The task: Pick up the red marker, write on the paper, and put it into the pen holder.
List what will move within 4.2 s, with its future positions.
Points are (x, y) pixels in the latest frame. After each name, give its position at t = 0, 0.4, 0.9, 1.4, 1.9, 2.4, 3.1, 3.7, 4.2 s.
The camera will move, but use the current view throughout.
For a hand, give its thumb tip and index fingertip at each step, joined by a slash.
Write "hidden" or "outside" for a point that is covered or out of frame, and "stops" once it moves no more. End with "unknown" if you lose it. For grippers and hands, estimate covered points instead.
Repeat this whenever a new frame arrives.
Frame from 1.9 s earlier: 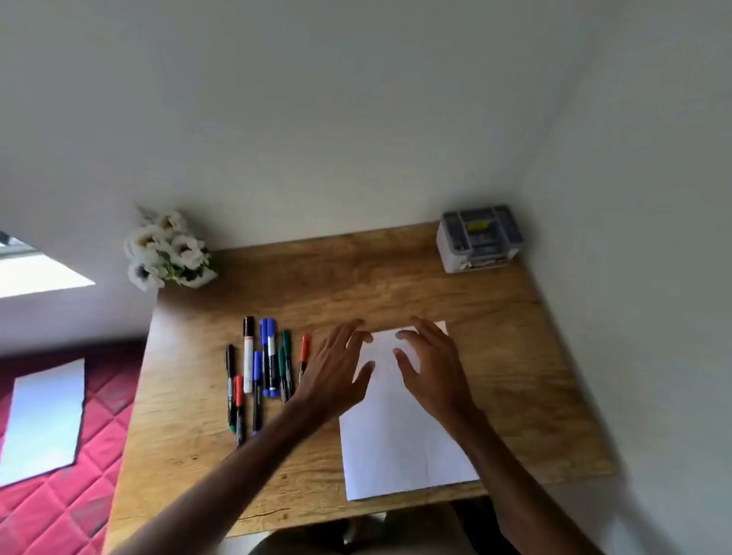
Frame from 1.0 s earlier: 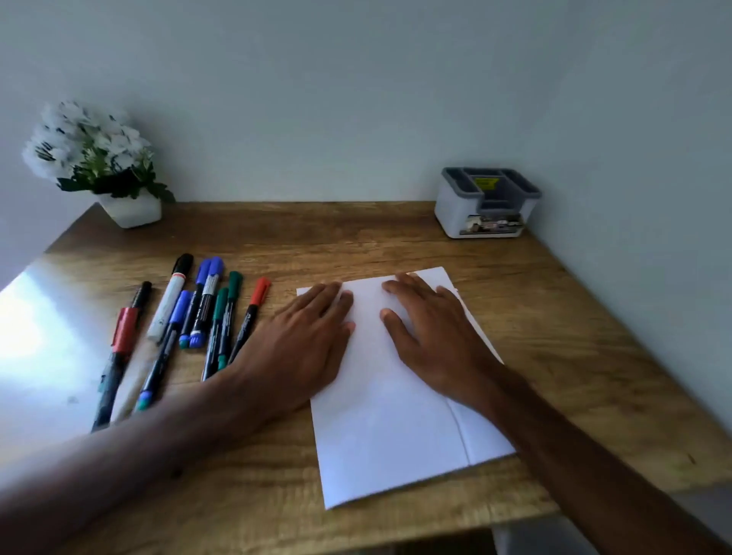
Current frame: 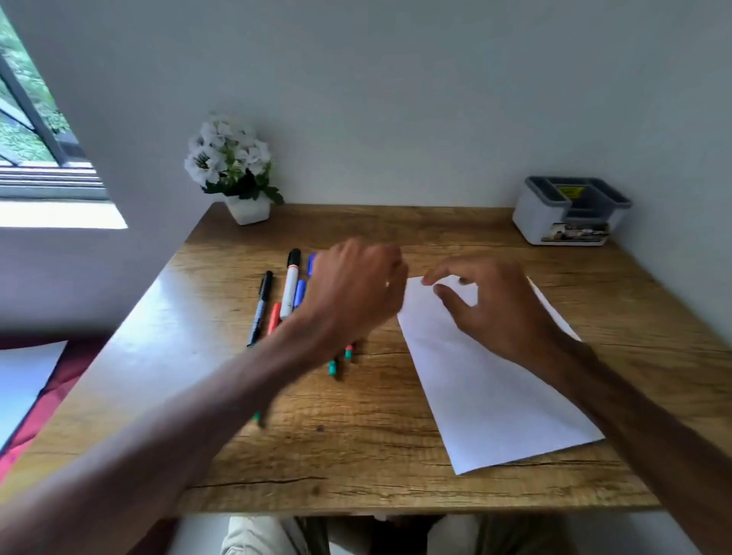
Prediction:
white sheet of paper: (489, 360) (489, 360) (489, 360) (529, 350) (523, 373) stops
red marker with black barrel: (351, 338) (358, 317) (433, 268) (470, 271) (464, 286) (451, 301) (463, 283) (498, 329) (498, 356)
red marker cap: (363, 281) (363, 278) (418, 268) (423, 278) (418, 292) (408, 299) (391, 279) (394, 303) (399, 309)
left hand: (400, 257)/(387, 275) (344, 233)/(327, 262) (368, 255)/(378, 245) (425, 332)/(430, 306) (420, 305)/(415, 288) (404, 293)/(404, 283) (393, 286)/(389, 274) (413, 337)/(406, 313) (406, 361)/(412, 316)
right hand: (433, 292)/(424, 278) (391, 326)/(345, 307) (429, 277)/(424, 262) (457, 276)/(455, 269) (447, 284)/(432, 283) (435, 299)/(426, 285) (461, 269)/(447, 272) (455, 303)/(432, 313) (422, 359)/(424, 356)

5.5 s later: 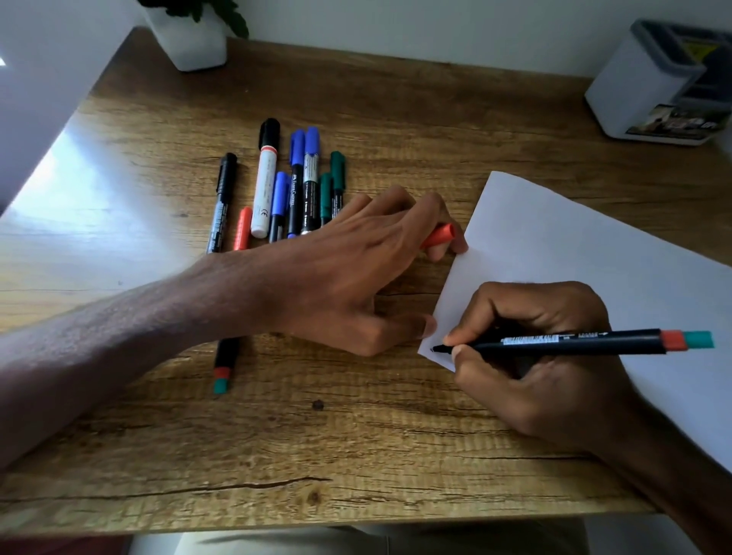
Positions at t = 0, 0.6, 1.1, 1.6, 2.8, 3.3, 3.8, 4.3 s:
red marker with black barrel: (572, 343) (571, 339) (574, 335) (574, 326) (603, 281) (580, 278) (563, 266) (557, 196)
red marker cap: (439, 236) (438, 236) (439, 234) (440, 235) (439, 226) (465, 250) (466, 247) (521, 167)
left hand: (439, 323)/(453, 238) (440, 324)/(449, 237) (439, 323)/(451, 238) (439, 325)/(447, 239) (438, 234)/(453, 217) (455, 249)/(475, 229) (458, 251)/(483, 224) (532, 188)/(529, 165)
right hand: (444, 350)/(446, 349) (432, 346)/(448, 345) (447, 334)/(451, 339) (454, 325)/(452, 333) (528, 262)/(514, 245) (501, 262)/(499, 252) (487, 260)/(488, 242) (551, 210)/(548, 178)

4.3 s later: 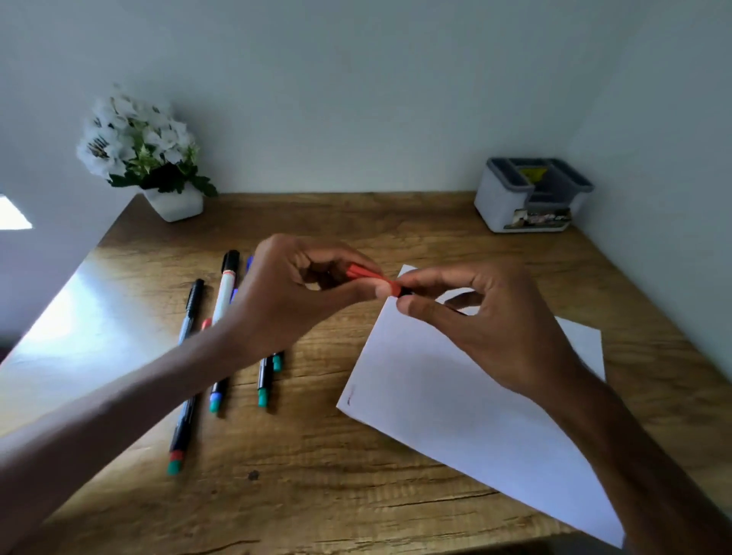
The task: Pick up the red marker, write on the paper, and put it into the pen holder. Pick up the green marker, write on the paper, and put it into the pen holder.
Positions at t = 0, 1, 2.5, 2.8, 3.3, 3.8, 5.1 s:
red marker with black barrel: (403, 292) (541, 161) (517, 181) stops
red marker cap: (371, 278) (553, 143) (522, 174) stops
green marker with black barrel: (279, 349) (279, 349) (264, 324) (280, 319) (301, 306) (343, 265) (383, 280)
green marker cap: (281, 280) (281, 280) (285, 285) (292, 282) (302, 277) (313, 272) (330, 280)
left hand: (384, 289)/(383, 274) (420, 304)/(423, 286) (278, 249)/(275, 253) (281, 254)/(280, 258) (298, 299)/(325, 256) (308, 269)/(318, 257) (324, 288)/(323, 271)
right hand: (401, 301)/(391, 282) (560, 145)/(554, 130) (293, 339)/(266, 328) (314, 336)/(281, 327) (325, 320)/(302, 306) (380, 280)/(370, 254) (397, 277)/(375, 281)

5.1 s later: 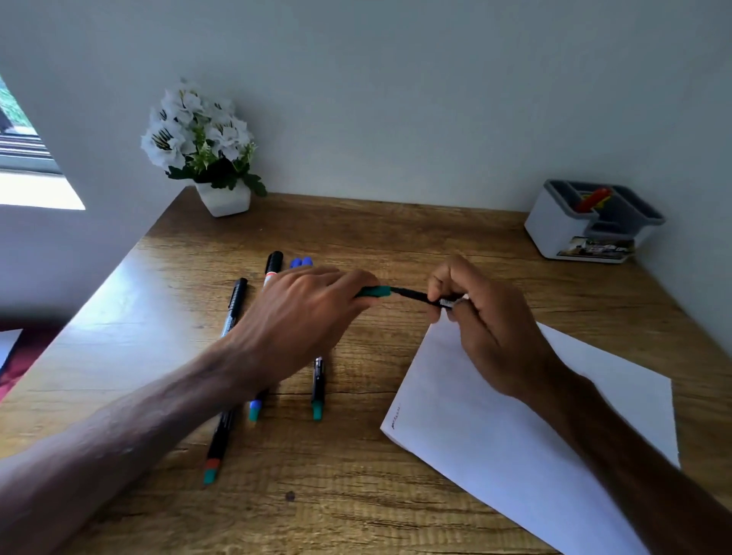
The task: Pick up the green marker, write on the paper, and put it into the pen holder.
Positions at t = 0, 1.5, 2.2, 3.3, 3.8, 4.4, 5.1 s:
green marker with black barrel: (446, 303) (491, 383) (489, 398) (492, 388) (494, 381) (511, 373) (516, 362)
green marker cap: (375, 292) (394, 334) (396, 337) (398, 339) (398, 339) (398, 340) (398, 332)
left hand: (376, 302)/(373, 284) (404, 432)/(415, 342) (404, 436)/(409, 345) (404, 436)/(408, 341) (404, 437)/(403, 344) (406, 432)/(404, 344) (401, 338)/(409, 328)
right hand: (452, 298)/(429, 301) (414, 394)/(412, 394) (411, 401)/(406, 402) (419, 391)/(410, 389) (419, 385)/(413, 384) (437, 365)/(430, 367) (463, 350)/(445, 334)

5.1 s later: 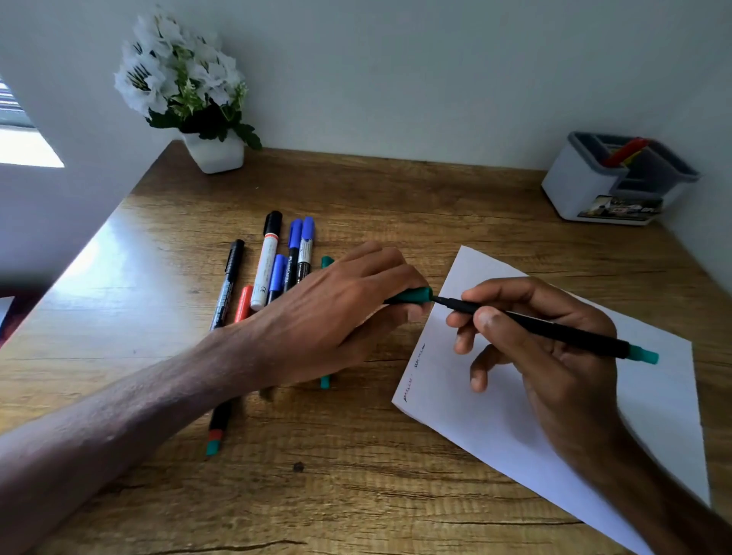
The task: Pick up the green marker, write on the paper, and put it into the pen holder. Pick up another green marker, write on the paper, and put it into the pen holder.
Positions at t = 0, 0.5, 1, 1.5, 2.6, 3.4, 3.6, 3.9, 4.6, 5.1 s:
green marker with black barrel: (544, 328) (546, 328) (525, 324) (487, 309) (639, 208) (703, 122) (667, 145) (647, 159) (647, 159) hidden
green marker cap: (412, 296) (416, 302) (423, 311) (415, 310) (694, 155) outside (697, 129) (702, 131) (717, 139) hidden
left hand: (417, 303)/(423, 293) (414, 304)/(431, 284) (418, 315)/(435, 287) (426, 313)/(420, 315) (586, 204)/(578, 207) (523, 288)/(531, 277) (522, 287)/(531, 275) (522, 287)/(531, 275) (469, 239)/(488, 227) (323, 205)/(333, 201)
right hand: (485, 316)/(466, 299) (484, 312)/(483, 307) (464, 315)/(462, 306) (481, 301)/(459, 301) (601, 221)/(619, 188) (698, 114)/outside (671, 142)/(681, 116) (658, 160)/(665, 124) (553, 194)/(530, 190) (358, 324)/(307, 310)

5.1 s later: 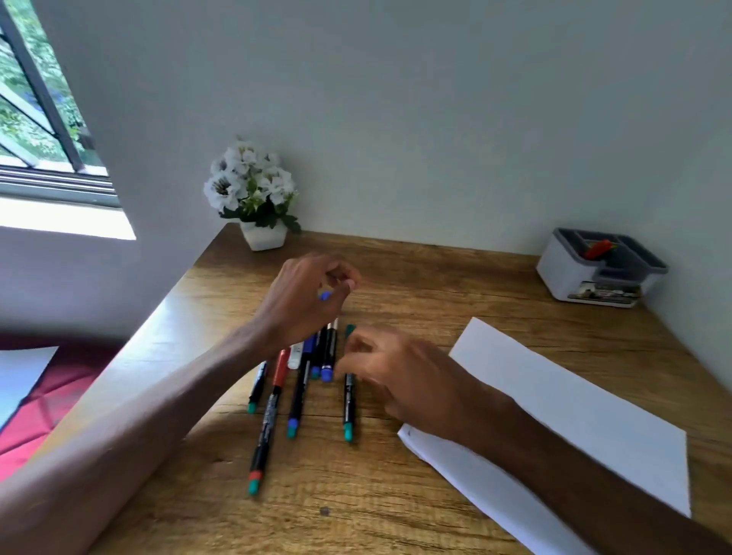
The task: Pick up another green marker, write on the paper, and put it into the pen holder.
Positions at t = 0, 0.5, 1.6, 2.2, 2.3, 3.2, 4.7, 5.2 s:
green marker with black barrel: (349, 383) (421, 327) (449, 349) (496, 324) (485, 289) (522, 403) (515, 396) (514, 392)
green marker cap: (350, 334) (409, 325) (419, 345) (418, 326) (419, 330) (439, 362) stops
left hand: (351, 282)/(359, 280) (392, 322)/(414, 299) (421, 348)/(418, 334) (436, 379)/(433, 347) (434, 410)/(448, 352) (449, 470)/(443, 373) (449, 471)/(432, 380) (451, 464)/(436, 379)
right hand: (376, 385)/(335, 370) (423, 330)/(410, 316) (435, 352)/(421, 333) (481, 317)/(465, 295) (467, 324)/(462, 305) (463, 411)/(456, 400) (450, 405)/(447, 406) (451, 399)/(448, 401)

